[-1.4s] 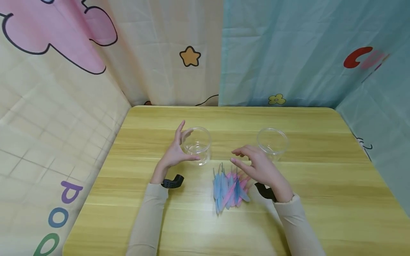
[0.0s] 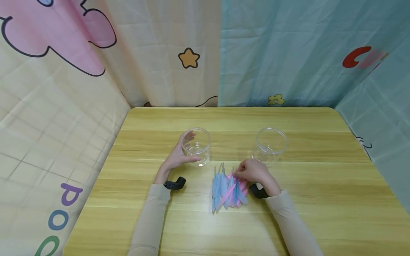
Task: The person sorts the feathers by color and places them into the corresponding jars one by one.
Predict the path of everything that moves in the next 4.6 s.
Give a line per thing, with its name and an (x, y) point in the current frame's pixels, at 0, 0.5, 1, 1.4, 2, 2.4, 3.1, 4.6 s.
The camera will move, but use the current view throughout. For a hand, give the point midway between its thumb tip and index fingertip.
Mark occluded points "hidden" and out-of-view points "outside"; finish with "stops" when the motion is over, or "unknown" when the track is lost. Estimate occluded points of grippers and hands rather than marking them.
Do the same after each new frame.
blue feather: (240, 194) (239, 192) (248, 188) (249, 186) (242, 187) (240, 186) (224, 155) (197, 151)
right hand: (236, 177) (235, 178) (239, 173) (239, 171) (237, 171) (241, 171) (235, 144) (221, 153)

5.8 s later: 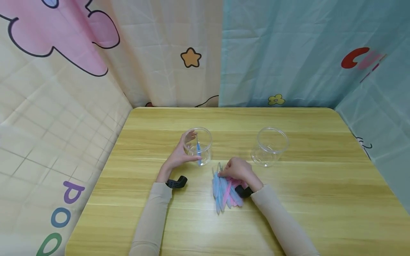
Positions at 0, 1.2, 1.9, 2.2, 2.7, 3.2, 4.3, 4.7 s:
blue feather: (224, 186) (225, 186) (229, 187) (225, 184) (224, 162) (210, 135) (201, 150) hidden
right hand: (223, 177) (225, 172) (228, 173) (229, 173) (228, 148) (223, 123) (222, 142) (228, 161)

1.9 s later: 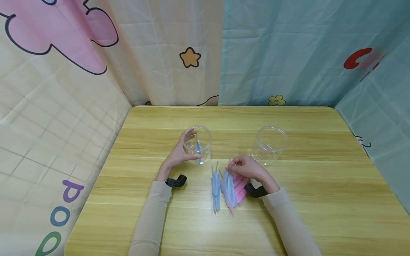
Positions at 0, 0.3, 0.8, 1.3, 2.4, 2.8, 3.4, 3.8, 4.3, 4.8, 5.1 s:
blue feather: (229, 186) (224, 182) (224, 161) (210, 134) (201, 149) hidden hidden hidden hidden hidden hidden
blue feather: hidden hidden hidden hidden (223, 184) (223, 184) (223, 183) (224, 184) (226, 184) (227, 177) (224, 166)
right hand: (228, 172) (229, 172) (228, 147) (223, 122) (221, 141) (228, 160) (230, 170) (229, 171) (228, 172) (228, 164) (226, 153)

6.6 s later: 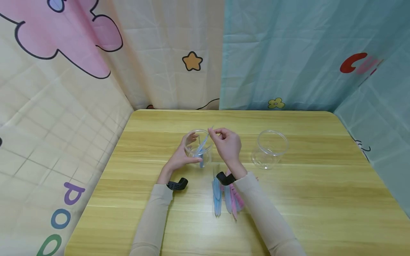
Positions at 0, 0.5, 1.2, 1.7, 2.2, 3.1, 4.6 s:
blue feather: (228, 198) (228, 198) (228, 198) (228, 198) (227, 195) (227, 197) (221, 159)
right hand: (209, 132) (216, 142) (226, 175) (226, 179) (223, 179) (222, 181) (224, 139)

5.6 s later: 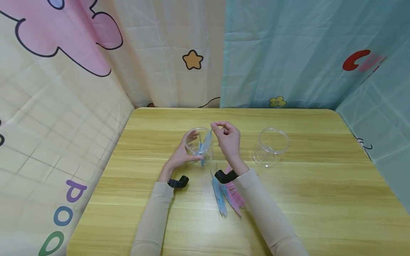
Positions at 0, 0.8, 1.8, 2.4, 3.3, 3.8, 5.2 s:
blue feather: hidden (217, 189) (218, 189) (222, 185) (218, 158) (209, 134) (203, 150)
right hand: (212, 124) (221, 160) (215, 174) (215, 176) (219, 141) (216, 122) (221, 172)

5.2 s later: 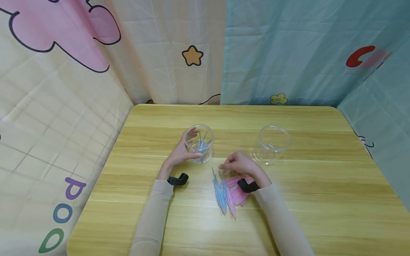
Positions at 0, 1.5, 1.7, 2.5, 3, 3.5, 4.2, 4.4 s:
blue feather: (224, 191) (225, 191) (224, 189) (224, 168) (215, 137) (202, 141) (202, 148) hidden
right hand: (221, 170) (221, 178) (222, 175) (232, 149) (228, 125) (211, 130) (220, 158) (220, 171)

